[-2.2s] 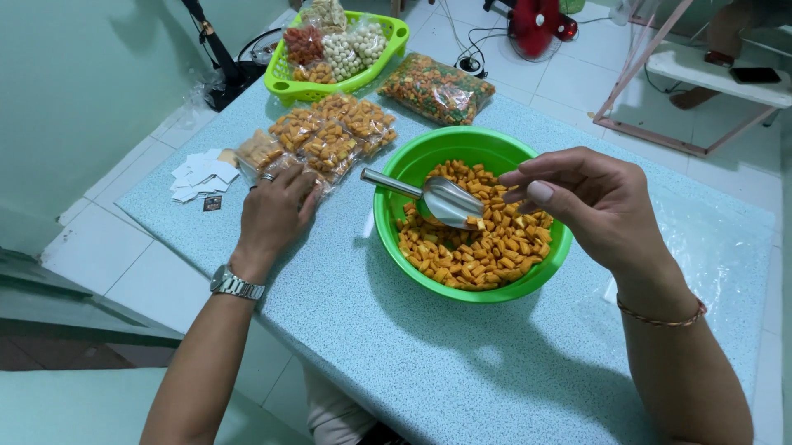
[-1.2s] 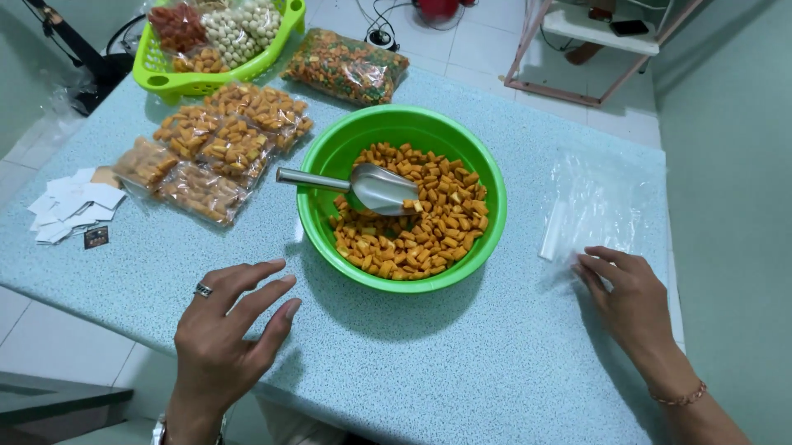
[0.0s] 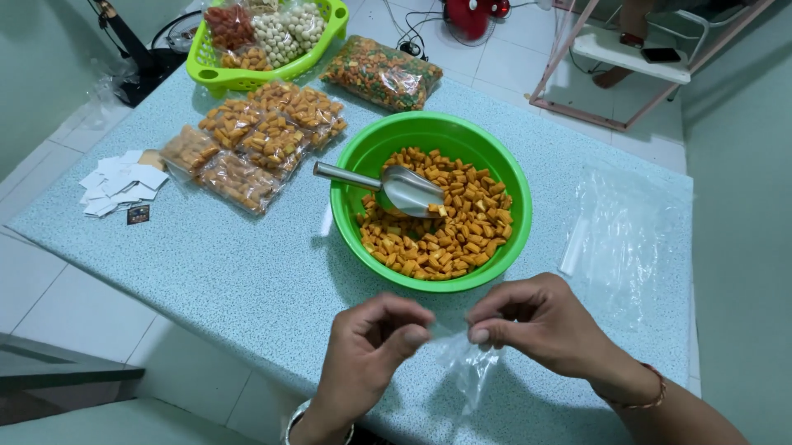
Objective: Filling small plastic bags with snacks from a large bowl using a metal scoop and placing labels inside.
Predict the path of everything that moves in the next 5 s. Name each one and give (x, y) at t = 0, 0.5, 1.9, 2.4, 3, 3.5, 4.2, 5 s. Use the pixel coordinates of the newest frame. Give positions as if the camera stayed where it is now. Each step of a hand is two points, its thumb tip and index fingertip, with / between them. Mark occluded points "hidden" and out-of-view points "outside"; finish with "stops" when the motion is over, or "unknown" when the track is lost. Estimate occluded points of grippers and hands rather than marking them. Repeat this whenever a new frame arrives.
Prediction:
small clear plastic bag: (465, 361) (478, 343) (474, 320) (488, 331) (465, 416) (490, 426) (477, 390) (472, 384)
left hand: (426, 331)/(432, 321) (474, 368)/(452, 359) (450, 337)/(452, 309) (478, 339)/(480, 325) (474, 401)/(478, 396) outside (457, 431)/(510, 432) (430, 416)/(468, 426)
right hand: (471, 336)/(467, 325) (478, 324)/(479, 310) (488, 320)/(499, 303) (480, 328)/(493, 309) (496, 423)/(474, 387) (500, 428)/(495, 423) (483, 340)/(442, 320) (480, 421)/(409, 311)

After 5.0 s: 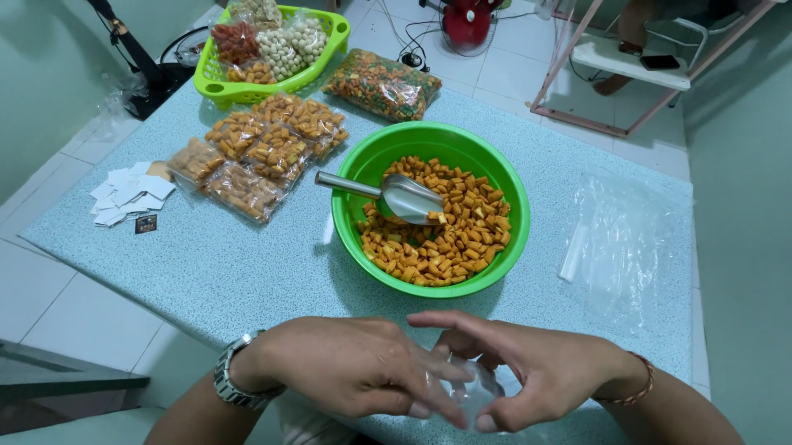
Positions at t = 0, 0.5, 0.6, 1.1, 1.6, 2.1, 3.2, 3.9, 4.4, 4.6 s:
small clear plastic bag: (470, 388) (481, 360) (483, 352) (524, 305) (545, 222) (538, 230) (522, 229) (464, 224) (461, 229) (457, 229)
metal scoop: (402, 198) (402, 198) (402, 198) (402, 198) (412, 200) (423, 158) (411, 202) (407, 216) stops
left hand: (429, 420)/(467, 430) (445, 401)/(459, 400) (446, 391)/(460, 392) (422, 281)/(436, 248) (406, 233)/(386, 194) (403, 172)/(436, 155) (384, 230)/(393, 188) (377, 251)/(400, 184) (376, 258)/(394, 192) (374, 261)/(391, 195)
right hand: (478, 425)/(409, 318) (465, 397)/(421, 316) (474, 381)/(432, 305) (504, 339)/(474, 263) (532, 247)/(515, 197) (522, 253)/(506, 197) (514, 260)/(506, 193) (467, 247)/(441, 183) (458, 255)/(426, 184) (457, 256)/(421, 183)

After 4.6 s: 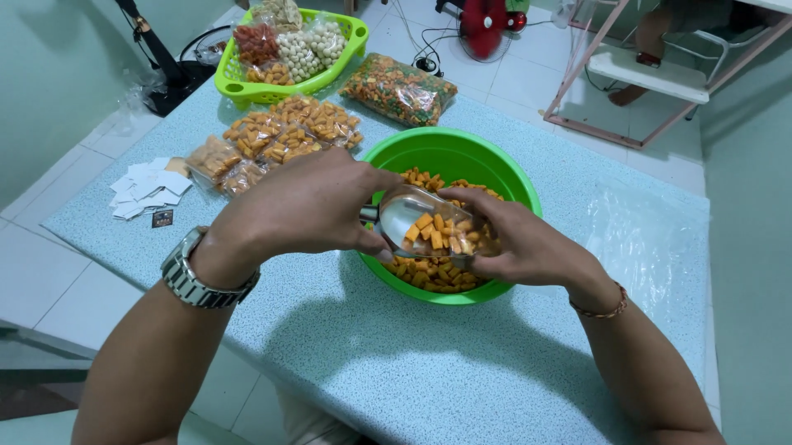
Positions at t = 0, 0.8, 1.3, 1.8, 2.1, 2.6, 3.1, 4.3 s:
small clear plastic bag: (470, 235) (473, 233) (479, 235) (490, 227) (503, 212) (502, 212) (481, 210) (470, 194)
metal scoop: (416, 221) (407, 217) (404, 213) (377, 187) (410, 201) (426, 209) (358, 218) (358, 218)
left hand: (387, 264)/(406, 198) (371, 254)/(383, 197) (368, 246)/(395, 187) (353, 231)/(353, 173) (390, 237)/(380, 198) (426, 232)/(411, 182) (480, 220)/(474, 210) (451, 191)/(460, 190)
right hand: (469, 262)/(436, 188) (470, 257)/(437, 189) (465, 252)/(442, 195) (471, 243)/(453, 191) (490, 213)/(505, 136) (489, 195)/(509, 128) (472, 210)/(489, 151) (462, 253)/(467, 140)

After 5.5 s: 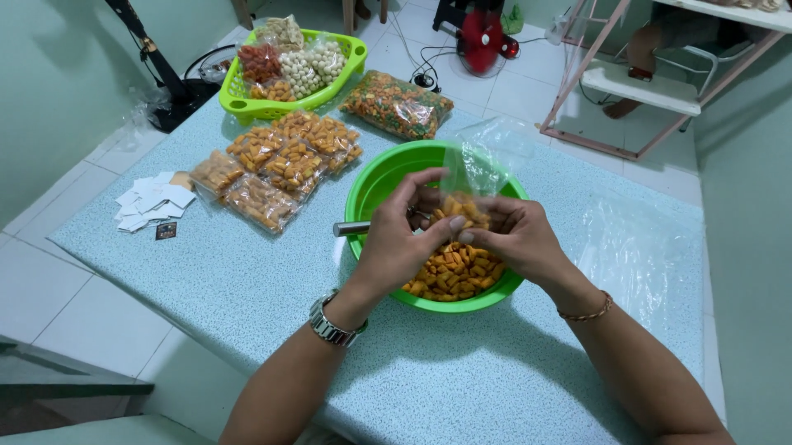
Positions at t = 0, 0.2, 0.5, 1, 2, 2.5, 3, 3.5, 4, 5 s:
small clear plastic bag: (475, 179) (474, 178) (462, 185) (461, 191) (457, 212) (449, 190) (463, 203) (464, 213) (477, 217) (480, 216)
left hand: (464, 223)/(444, 171) (466, 230)/(446, 170) (465, 231)/(456, 180) (464, 228)/(450, 206) (433, 191)/(401, 155) (401, 178)/(399, 181) (442, 218)/(454, 202) (429, 214)/(471, 207) (433, 248)/(472, 217) (439, 236)/(460, 196)
right hand: (460, 238)/(458, 204) (463, 231)/(460, 207) (466, 234)/(462, 200) (470, 224)/(468, 197) (484, 219)/(477, 157) (489, 203)/(480, 163) (507, 205)/(495, 175) (508, 216)/(497, 184) (514, 223)/(501, 193) (537, 223)/(515, 176)

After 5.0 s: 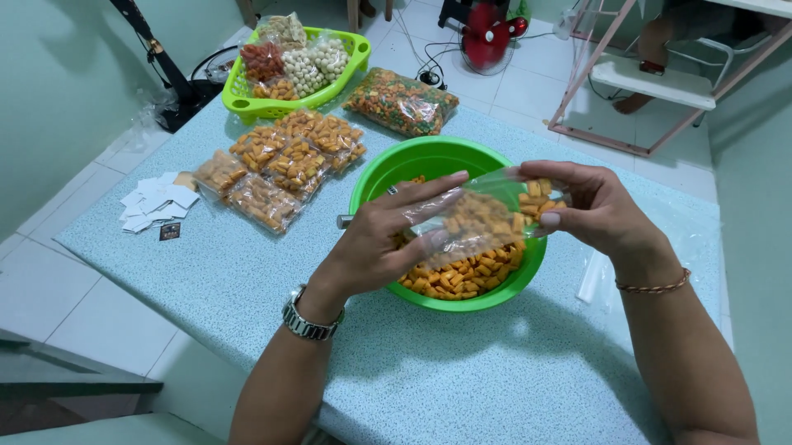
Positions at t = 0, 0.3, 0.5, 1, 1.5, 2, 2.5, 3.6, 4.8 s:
small clear plastic bag: (485, 213) (485, 214) (480, 226) (497, 245) (517, 264) (553, 295) (601, 311) (528, 263) (539, 266)
left hand: (442, 234)/(463, 192) (452, 245)/(464, 190) (448, 246)/(463, 193) (488, 258)/(536, 206) (492, 246)/(526, 221) (564, 303)/(601, 279) (594, 305)/(655, 316) (484, 251)/(522, 212) (481, 253)/(531, 213)
right hand: (545, 220)/(522, 171) (553, 224)/(534, 192) (533, 240)/(511, 204) (534, 281)/(525, 215) (555, 321)/(566, 271) (571, 332)/(571, 281) (571, 338)/(542, 282) (582, 305)/(585, 262) (570, 316)/(587, 264)

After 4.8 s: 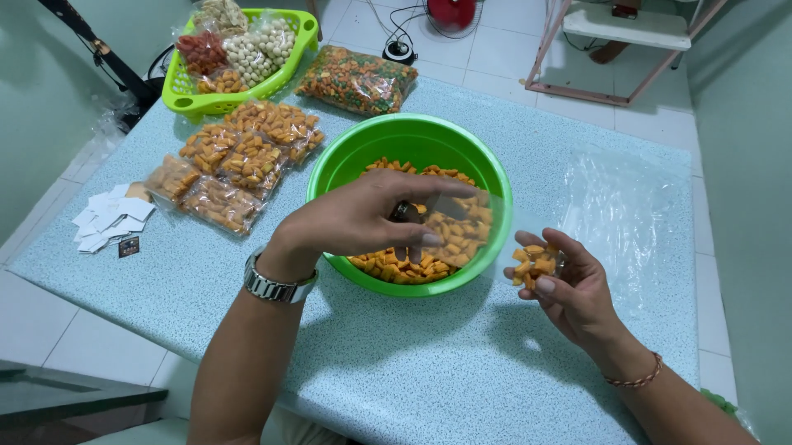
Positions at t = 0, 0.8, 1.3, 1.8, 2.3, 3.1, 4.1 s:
small clear plastic bag: (497, 241) (491, 249) (505, 226) (497, 227) (491, 256) (493, 271) (486, 274)
metal scoop: (402, 211) (402, 211) (387, 199) (380, 179) (380, 204) (385, 253) (338, 277)
large green bowl of snacks: (410, 204) (410, 204) (410, 204) (410, 204) (411, 213) (398, 274) (396, 272)
left hand: (430, 237)/(477, 189) (454, 244)/(485, 210) (367, 224)/(356, 190) (343, 173)/(365, 160) (346, 187)/(375, 182) (320, 256)/(366, 226) (286, 295)/(312, 235)
right hand: (538, 287)/(550, 232) (536, 280)/(545, 237) (545, 260)/(555, 218) (543, 259)/(549, 216) (539, 273)/(535, 239) (549, 275)/(532, 237) (542, 290)/(528, 243)

